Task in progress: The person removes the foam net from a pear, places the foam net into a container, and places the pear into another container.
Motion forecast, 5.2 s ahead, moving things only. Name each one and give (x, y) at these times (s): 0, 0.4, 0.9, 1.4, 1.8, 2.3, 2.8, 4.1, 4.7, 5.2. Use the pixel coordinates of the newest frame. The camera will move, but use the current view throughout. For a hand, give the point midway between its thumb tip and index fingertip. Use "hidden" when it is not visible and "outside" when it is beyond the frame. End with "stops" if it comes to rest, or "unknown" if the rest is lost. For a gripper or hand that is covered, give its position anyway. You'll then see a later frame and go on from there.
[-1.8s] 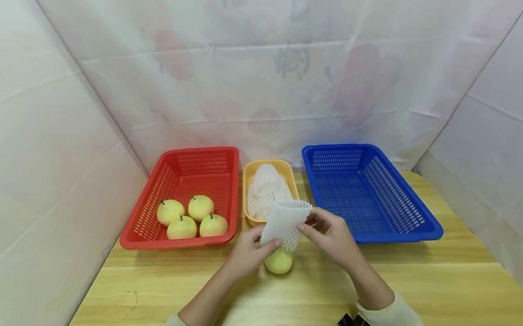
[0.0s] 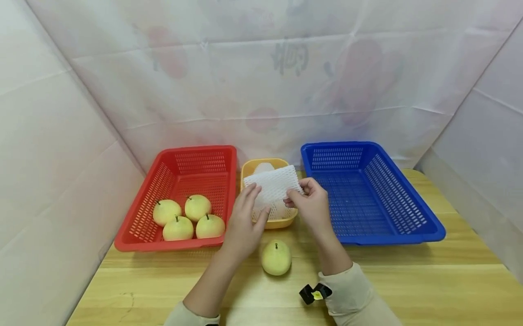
white foam net: (272, 189) (270, 192) (268, 198) (266, 202) (267, 204) (267, 203) (266, 203) (270, 205) stops
yellow pear: (276, 258) (276, 258) (276, 258) (276, 258) (276, 258) (276, 258) (276, 258) (277, 246) (276, 239) (267, 221)
left hand: (268, 198) (275, 207) (276, 214) (275, 217) (272, 220) (274, 222) (276, 222) (287, 233) (288, 233) (272, 213)
right hand: (294, 190) (290, 196) (285, 195) (283, 199) (274, 212) (272, 214) (276, 214) (281, 239) (280, 230) (273, 209)

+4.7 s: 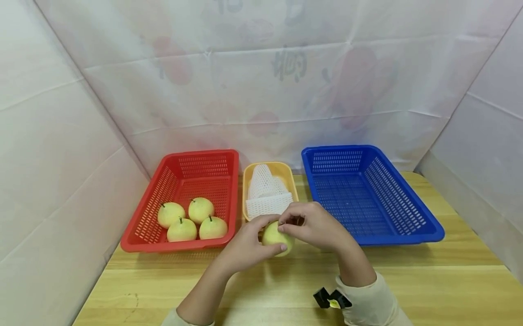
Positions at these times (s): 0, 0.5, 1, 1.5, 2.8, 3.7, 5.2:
yellow pear: (278, 239) (268, 222) (255, 210) (237, 197) (215, 191) (186, 181) (190, 195)
left hand: (289, 233) (273, 213) (257, 201) (238, 190) (214, 183) (195, 175) (194, 190)
right hand: (281, 230) (275, 209) (259, 208) (240, 197) (218, 190) (219, 210) (223, 230)

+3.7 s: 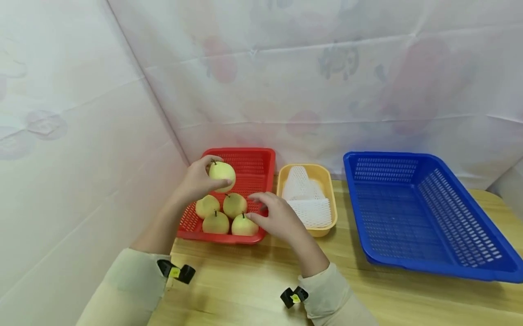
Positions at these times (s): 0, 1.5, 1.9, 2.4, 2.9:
yellow pear: (221, 177) (225, 190) (224, 190) (223, 189) hidden
left hand: (229, 171) (228, 186) stops
right hand: (249, 208) (252, 229) stops

